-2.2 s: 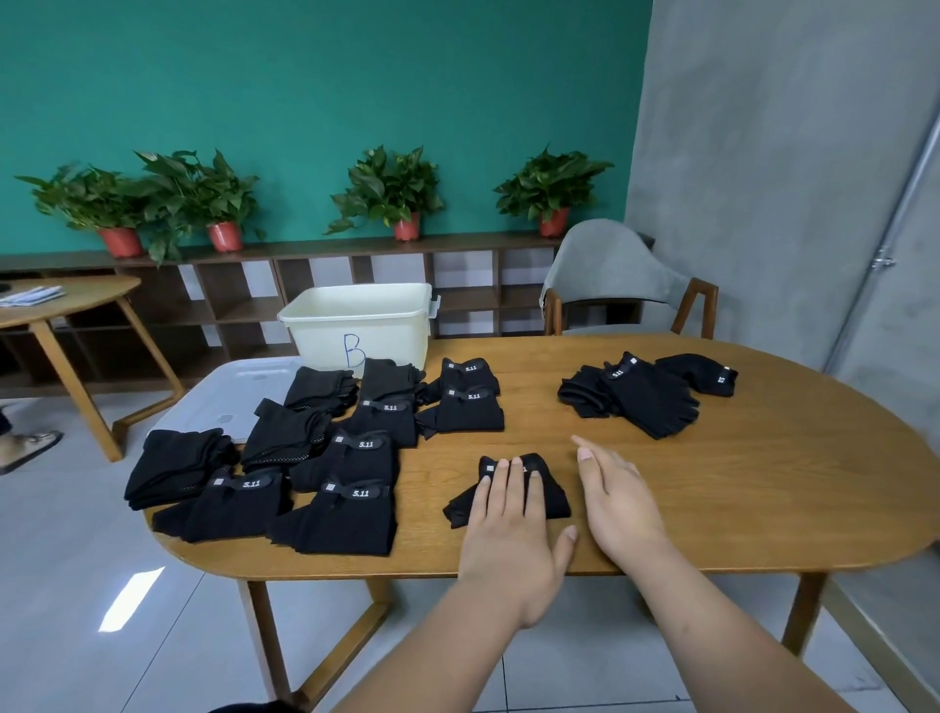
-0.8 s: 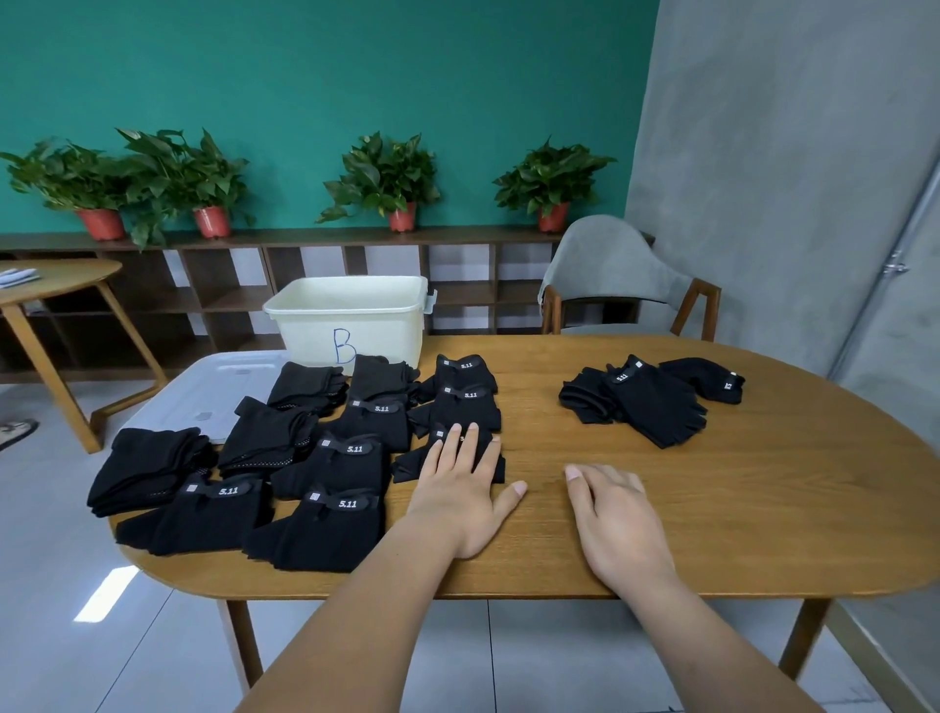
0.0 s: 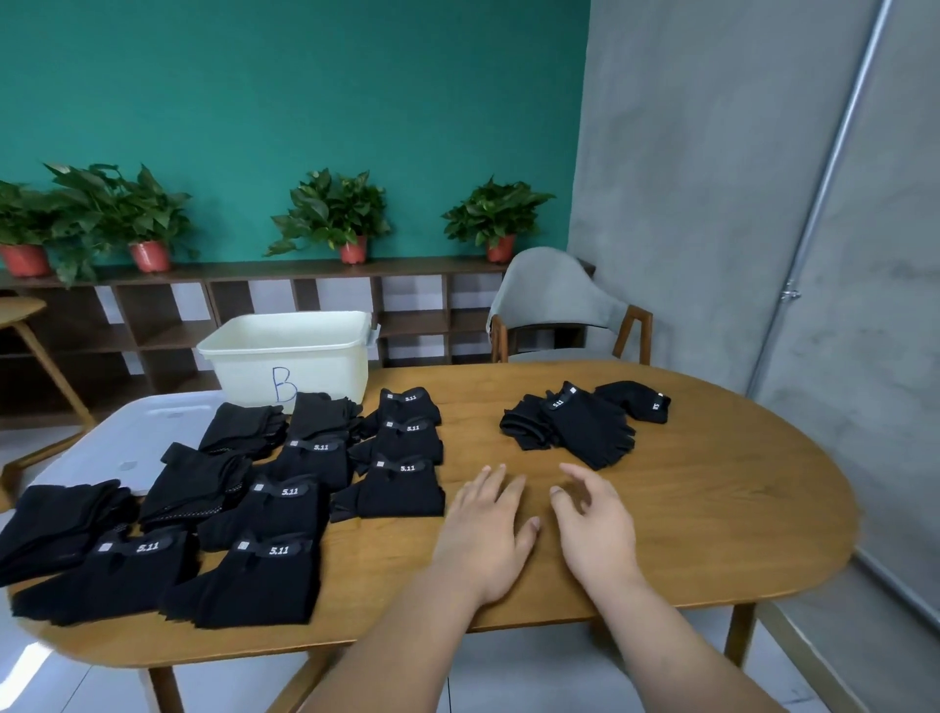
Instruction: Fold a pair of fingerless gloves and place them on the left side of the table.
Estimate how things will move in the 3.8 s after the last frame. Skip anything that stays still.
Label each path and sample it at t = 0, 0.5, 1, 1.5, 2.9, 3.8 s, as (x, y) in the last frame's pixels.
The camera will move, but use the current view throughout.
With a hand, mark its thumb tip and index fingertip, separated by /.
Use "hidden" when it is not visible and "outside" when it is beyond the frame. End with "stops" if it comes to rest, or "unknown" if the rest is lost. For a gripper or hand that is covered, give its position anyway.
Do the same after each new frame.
black fingerless glove: (589, 423) (589, 423) (578, 398) (531, 444) (512, 474) (507, 476)
black fingerless glove: hidden hidden hidden hidden (604, 420) (566, 386)
left hand: (536, 512)/(521, 469) (549, 516)/(531, 481) (545, 511)/(526, 479) (520, 501)/(501, 450) (529, 512)/(515, 490) (531, 514)/(513, 499)
right hand: (556, 489)/(558, 465) (530, 463)/(532, 432) (603, 390)/(592, 370) (567, 465)/(556, 477) (602, 465)/(600, 443) (604, 364)/(601, 352)

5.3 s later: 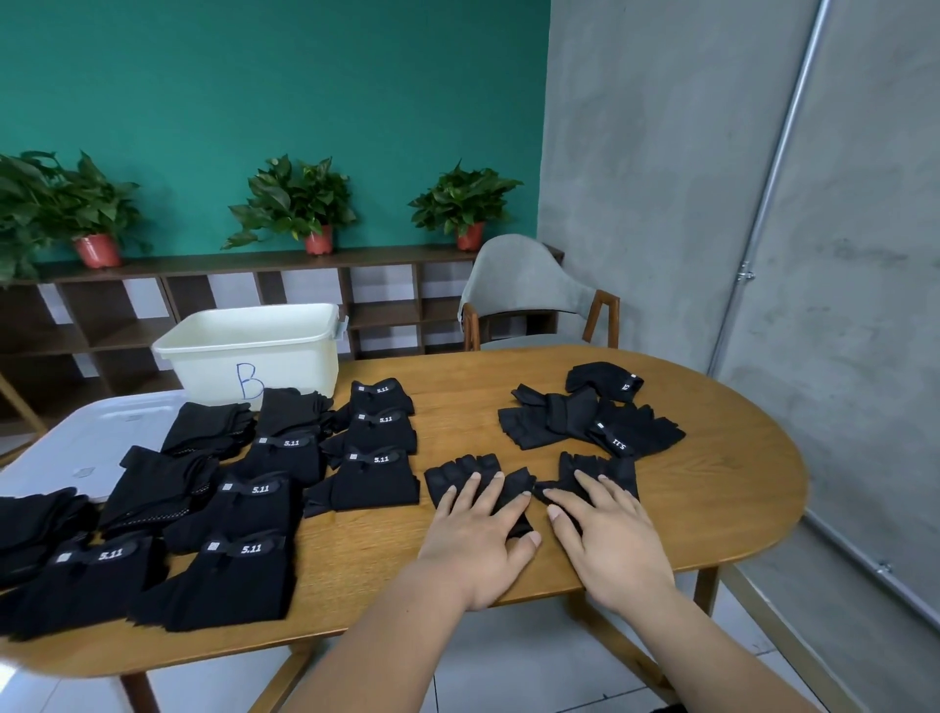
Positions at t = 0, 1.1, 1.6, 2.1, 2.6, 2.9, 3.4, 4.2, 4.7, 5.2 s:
black fingerless glove: (479, 490) (472, 509) (484, 536) (513, 543) (537, 533) (619, 449) (578, 491) (556, 493) stops
black fingerless glove: (592, 482) (575, 503) (578, 518) (578, 518) (578, 518) (578, 518) (578, 518) (578, 518) (578, 518) (538, 517)
left hand: (537, 529)/(527, 485) (512, 533)/(501, 499) (492, 543)/(513, 528) (522, 546)/(505, 488) (531, 543)/(491, 470) (535, 541)/(489, 464) (547, 567)/(523, 502) (551, 592)/(537, 528) stops
right hand: (557, 506)/(548, 484) (555, 513)/(557, 488) (532, 556)/(544, 547) (552, 538)/(552, 537) (562, 517)/(561, 479) (634, 404)/(638, 388) (585, 529)/(567, 507) (570, 535)/(548, 514) (569, 534)/(546, 517) (554, 502)/(534, 475)

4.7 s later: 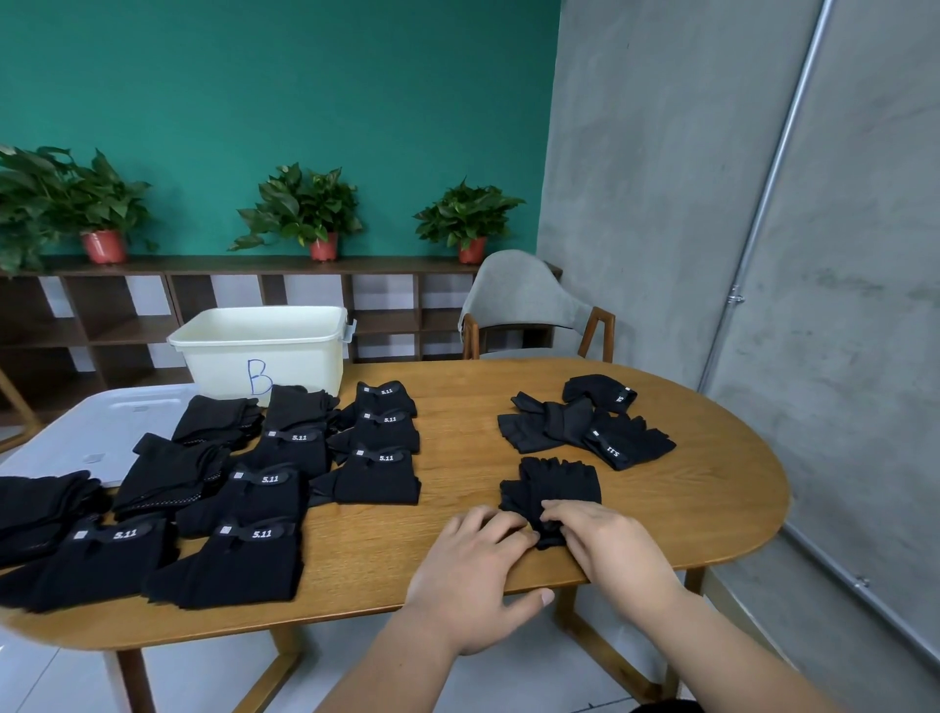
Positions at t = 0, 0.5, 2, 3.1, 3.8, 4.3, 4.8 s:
black fingerless glove: (554, 495) (549, 498) (511, 484) (515, 497) (514, 510) (507, 517) (518, 510)
black fingerless glove: (549, 506) (545, 507) (510, 491) (516, 503) (514, 516) (507, 522) (518, 515)
left hand: (551, 586)/(536, 527) (551, 588)/(536, 529) (516, 528)/(495, 482) (491, 502)/(488, 485) (491, 502)/(478, 494) (477, 509)/(485, 494) (488, 492)/(492, 473)
right hand: (566, 532)/(545, 515) (552, 501)/(533, 476) (531, 502)/(519, 484) (510, 529)/(529, 489) (534, 507)/(540, 475) (528, 495)/(517, 473) (569, 468)/(559, 444)

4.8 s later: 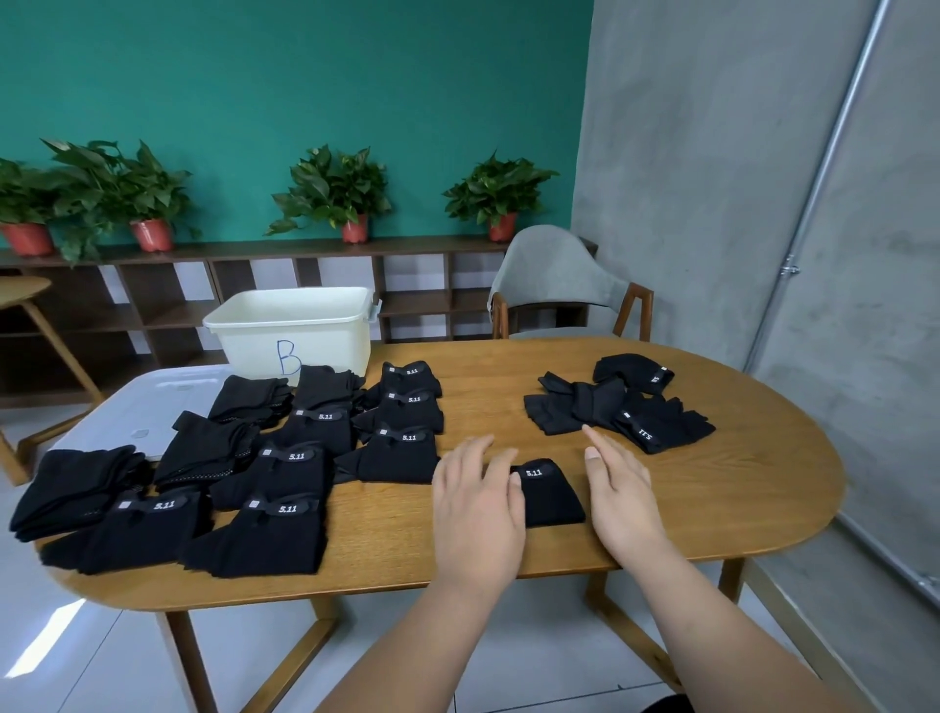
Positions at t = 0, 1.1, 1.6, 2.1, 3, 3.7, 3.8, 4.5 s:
black fingerless glove: (540, 492) (416, 537) (395, 526) (395, 524) (394, 515) stops
black fingerless glove: (540, 498) (416, 541) (395, 530) (396, 529) stops
black fingerless glove: (557, 407) (557, 407) (557, 407) (557, 407) (557, 407) (557, 407) (557, 407) (549, 437)
black fingerless glove: (599, 403) (599, 403) (599, 403) (599, 403) (599, 403) (599, 403) (614, 402) (599, 426)
black fingerless glove: (664, 423) (664, 423) (664, 423) (664, 423) (664, 423) (664, 423) (683, 419) (671, 419)
left hand: (509, 474)/(514, 454) (479, 547)/(468, 490) (451, 491)/(436, 457) (441, 490)/(421, 449) (563, 475)/(537, 436) (574, 482)/(555, 450) stops
right hand: (596, 451)/(586, 426) (586, 464)/(579, 464) (583, 465)/(576, 465) (576, 463)/(574, 468) (591, 462)/(582, 453) (590, 438)/(596, 420) (597, 435)/(611, 422) (587, 457)/(585, 429)

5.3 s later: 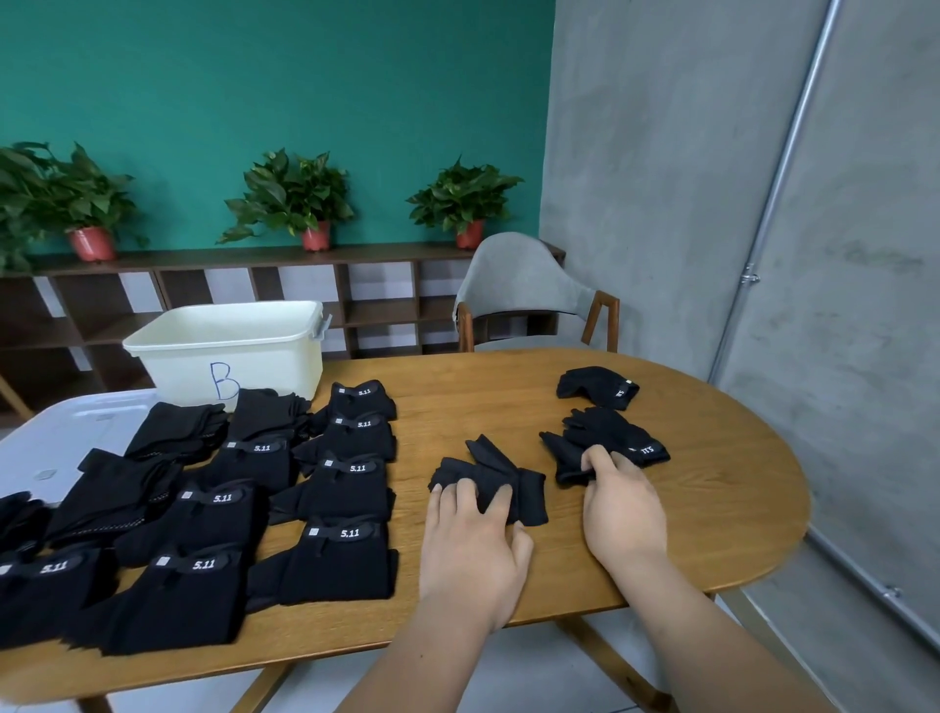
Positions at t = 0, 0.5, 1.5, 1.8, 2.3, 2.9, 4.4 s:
black fingerless glove: (489, 482) (465, 478) (455, 482) (456, 482) (449, 486) (451, 486) (521, 514)
black fingerless glove: (573, 454) (551, 468) (553, 486) (558, 476) (552, 479) (554, 483) (543, 481)
left hand: (516, 519)/(503, 486) (543, 530)/(539, 475) (525, 515)/(494, 465) (527, 517)/(494, 470) (527, 515)/(491, 469) (515, 521)/(493, 474) (516, 505)/(474, 459)
right hand: (603, 488)/(590, 477) (578, 470)/(573, 452) (557, 493)/(548, 481) (527, 497)/(523, 463) (535, 505)/(522, 471) (557, 510)/(537, 482) (538, 511)/(544, 468)

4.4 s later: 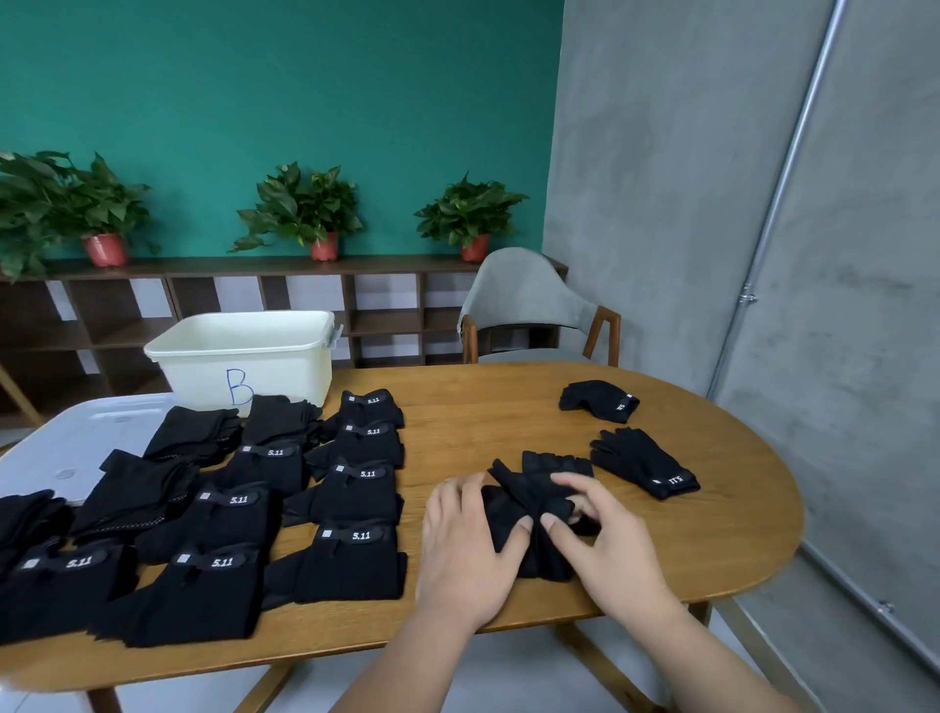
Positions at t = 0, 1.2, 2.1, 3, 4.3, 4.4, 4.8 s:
black fingerless glove: (526, 522) (548, 485) (544, 489) (531, 516) (523, 498) stops
black fingerless glove: (558, 479) (558, 479) (535, 494) (520, 521) (519, 505) stops
left hand: (523, 512)/(482, 467) (555, 553)/(541, 510) (516, 513)/(511, 486) (481, 503)/(482, 482) (513, 517)/(515, 488) (513, 516)/(512, 486) (531, 523)/(516, 486)
right hand: (543, 518)/(550, 477) (569, 495)/(556, 471) (536, 490)/(532, 461) (520, 504)/(515, 467) (551, 531)/(537, 499) (548, 540)/(538, 494) (572, 518)/(553, 494)

